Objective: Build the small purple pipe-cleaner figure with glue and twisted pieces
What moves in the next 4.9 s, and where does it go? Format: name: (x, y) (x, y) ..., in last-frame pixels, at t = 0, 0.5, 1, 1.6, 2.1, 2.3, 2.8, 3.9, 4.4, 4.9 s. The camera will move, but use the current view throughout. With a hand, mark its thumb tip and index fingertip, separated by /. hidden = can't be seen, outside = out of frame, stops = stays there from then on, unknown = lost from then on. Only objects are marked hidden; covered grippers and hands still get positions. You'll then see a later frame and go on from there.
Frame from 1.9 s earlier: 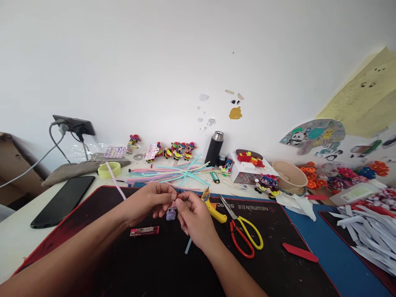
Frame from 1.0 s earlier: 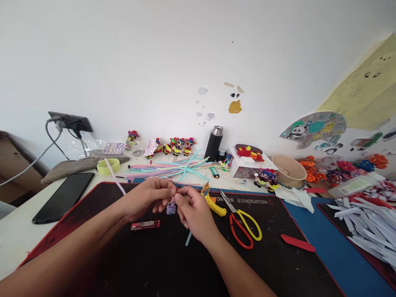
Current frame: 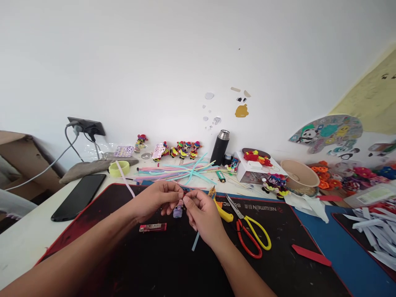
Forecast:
left hand: (188, 195)/(181, 199) (191, 194)/(183, 200) (190, 191)/(183, 197) (191, 192)/(183, 199) (190, 197)/(184, 201) (190, 194)/(184, 201) (189, 192)/(184, 199) (186, 201)/(181, 205) (182, 206)/(178, 211) (183, 204)/(179, 205)
right hand: (183, 195)/(185, 201) (184, 193)/(187, 201) (187, 192)/(189, 199) (186, 193)/(189, 199) (184, 196)/(188, 202) (185, 195)/(189, 201) (185, 196)/(188, 202) (181, 200)/(186, 206) (179, 204)/(183, 209) (181, 200)/(184, 206)

